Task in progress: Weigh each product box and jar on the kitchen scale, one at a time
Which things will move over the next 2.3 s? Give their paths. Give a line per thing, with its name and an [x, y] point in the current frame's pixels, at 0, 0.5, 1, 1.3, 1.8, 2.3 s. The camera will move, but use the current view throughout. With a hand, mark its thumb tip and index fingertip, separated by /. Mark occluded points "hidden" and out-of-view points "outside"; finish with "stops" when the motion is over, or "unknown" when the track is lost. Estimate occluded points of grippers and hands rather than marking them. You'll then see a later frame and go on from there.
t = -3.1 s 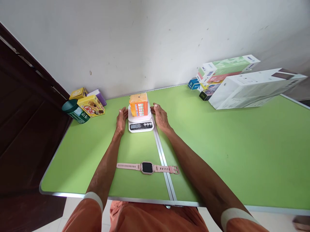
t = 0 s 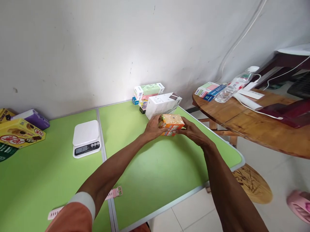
orange product box: [171, 124] [176, 116] [172, 118] [172, 118] hidden hidden
left hand: [168, 130]/[164, 118] [177, 134]/[170, 119] [170, 140]/[163, 128] [115, 141]/[117, 135] [39, 142]/[29, 141] [44, 134]/[14, 141]
right hand: [171, 130]/[169, 119] [176, 120]/[177, 115] [164, 127]/[170, 120] [117, 139]/[121, 128] [53, 152]/[58, 144] [24, 136]/[35, 124]

